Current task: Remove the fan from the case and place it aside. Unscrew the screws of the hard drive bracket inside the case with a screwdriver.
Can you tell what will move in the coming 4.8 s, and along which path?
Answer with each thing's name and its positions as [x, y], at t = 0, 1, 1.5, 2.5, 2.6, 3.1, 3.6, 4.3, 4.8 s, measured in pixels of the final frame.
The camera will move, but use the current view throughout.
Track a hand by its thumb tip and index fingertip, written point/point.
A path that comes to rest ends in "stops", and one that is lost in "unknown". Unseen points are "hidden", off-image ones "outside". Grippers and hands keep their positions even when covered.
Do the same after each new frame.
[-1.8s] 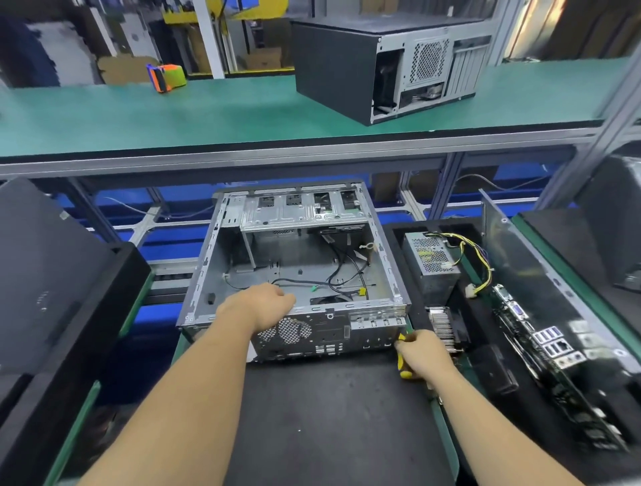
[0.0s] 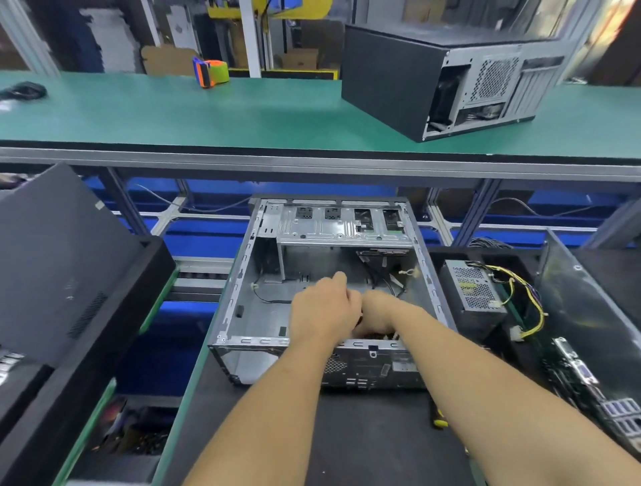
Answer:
open computer case: [329, 289] [329, 289] [329, 289] [329, 289] [326, 299] [293, 312] [286, 300] [306, 291] [320, 292]
black cooling fan: hidden [506, 292] [513, 400] [524, 464] [525, 470] stops
yellow and black screwdriver: [439, 415] [439, 415] [439, 415] [439, 415] [445, 400] [481, 317] [410, 238] [412, 247] [416, 294]
left hand: [345, 286]/[337, 293] [505, 287]/[486, 266] [528, 404]/[529, 396] [446, 318]/[439, 275] [443, 324]/[419, 276] [373, 362]/[372, 333] [395, 333]/[378, 307] [395, 347]/[376, 327] [363, 283]/[349, 279]
right hand: [350, 339]/[355, 321] [521, 284]/[509, 289] [510, 344]/[520, 332] [441, 392]/[452, 386] [425, 405]/[437, 386] [466, 301]/[471, 315] [414, 247]/[411, 250] [424, 256]/[429, 244] [418, 304]/[443, 296]

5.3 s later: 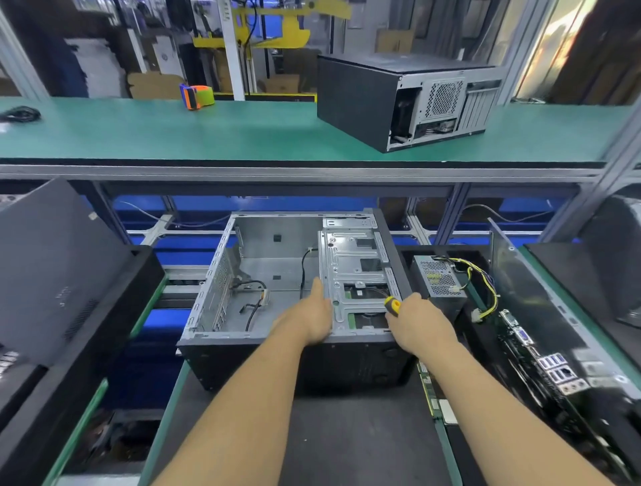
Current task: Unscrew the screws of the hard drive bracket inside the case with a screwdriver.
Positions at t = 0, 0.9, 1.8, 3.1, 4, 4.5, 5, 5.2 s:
yellow and black screwdriver: [391, 304] [353, 238] [337, 252] [338, 246] [339, 247] [340, 247] [333, 251] [345, 248]
left hand: [323, 305]/[317, 281] [321, 294]/[320, 295] [322, 295]/[320, 293] [320, 296]/[318, 287] [321, 298]/[317, 281] [320, 296]/[319, 284] stops
right hand: [389, 311]/[413, 308] [346, 217]/[356, 201] [349, 218]/[348, 229] [337, 220]/[336, 221] [319, 234]/[327, 241] [337, 218]/[344, 221] [319, 224]/[328, 227] [352, 220]/[355, 229]

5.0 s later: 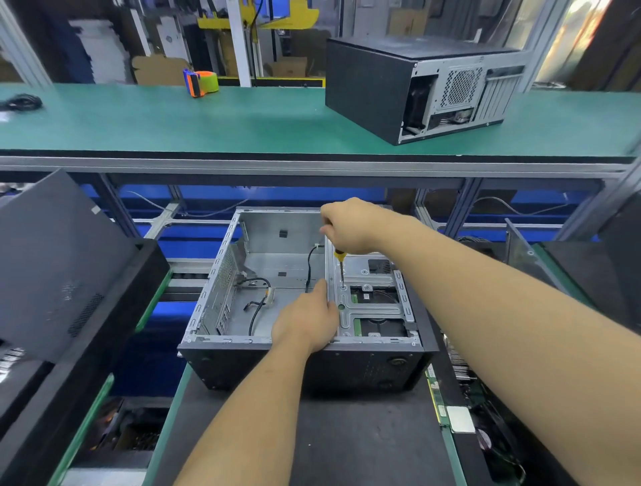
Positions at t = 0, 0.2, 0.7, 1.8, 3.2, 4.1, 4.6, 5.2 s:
right hand: [325, 225]/[335, 229] [360, 222]/[364, 231] [345, 220]/[361, 227] [342, 229]/[349, 229] [359, 226]/[364, 233] [350, 241]/[335, 233] [355, 233]/[346, 231] [354, 242]/[339, 232]

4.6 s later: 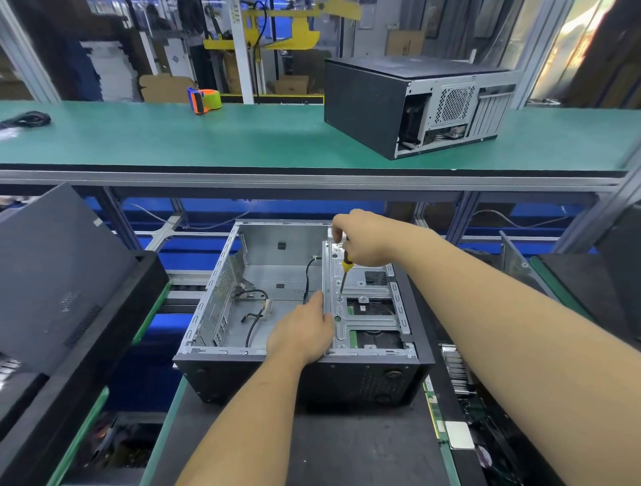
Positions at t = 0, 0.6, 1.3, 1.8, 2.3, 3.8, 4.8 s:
left hand: [325, 310]/[325, 299] [327, 309]/[326, 301] [325, 309]/[324, 301] [325, 309]/[323, 302] [325, 309]/[323, 302] [326, 295]/[323, 280] [338, 294]/[339, 295]
right hand: [350, 245]/[341, 243] [350, 254]/[335, 244] [333, 245]/[352, 246] [334, 249]/[341, 242] [343, 254]/[339, 243] [333, 247]/[347, 244] [337, 239]/[352, 244]

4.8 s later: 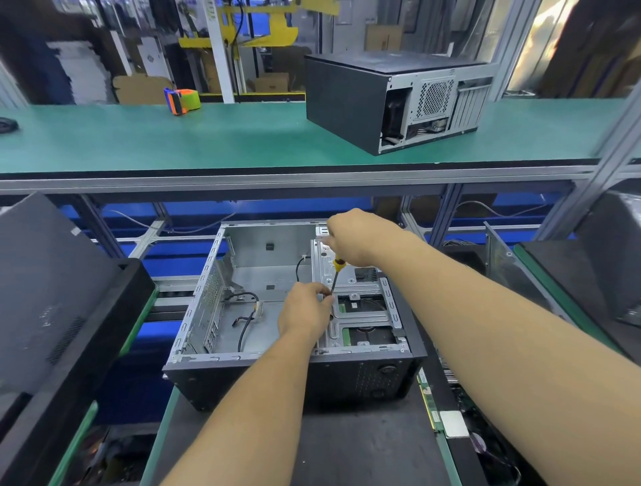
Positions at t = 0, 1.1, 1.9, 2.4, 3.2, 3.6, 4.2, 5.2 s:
right hand: [325, 238]/[340, 242] [323, 252]/[331, 243] [325, 250]/[333, 245] [329, 240]/[342, 246] [338, 257]/[329, 251] [320, 249]/[338, 244] [324, 253]/[328, 245] [332, 243]/[341, 247]

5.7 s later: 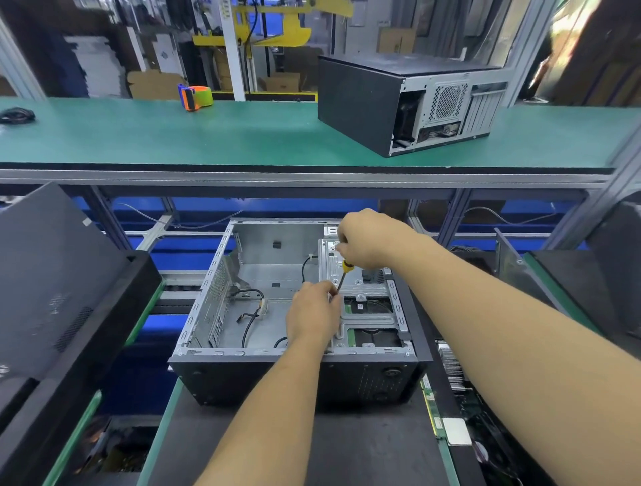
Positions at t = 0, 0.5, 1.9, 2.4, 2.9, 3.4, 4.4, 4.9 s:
yellow and black screwdriver: [347, 267] [367, 258] [443, 253] [400, 266] [394, 275] [375, 268] [368, 267] [363, 269]
left hand: [337, 290]/[335, 294] [334, 291]/[332, 292] [440, 302]/[427, 307] [332, 305]/[328, 291] [320, 309]/[326, 297] [323, 301]/[316, 278] stops
right hand: [343, 243]/[353, 249] [382, 236]/[384, 256] [454, 251]/[452, 253] [413, 243]/[418, 250] [402, 247]/[413, 259] [377, 239]/[385, 242] [373, 233]/[373, 239] [349, 238]/[365, 249]

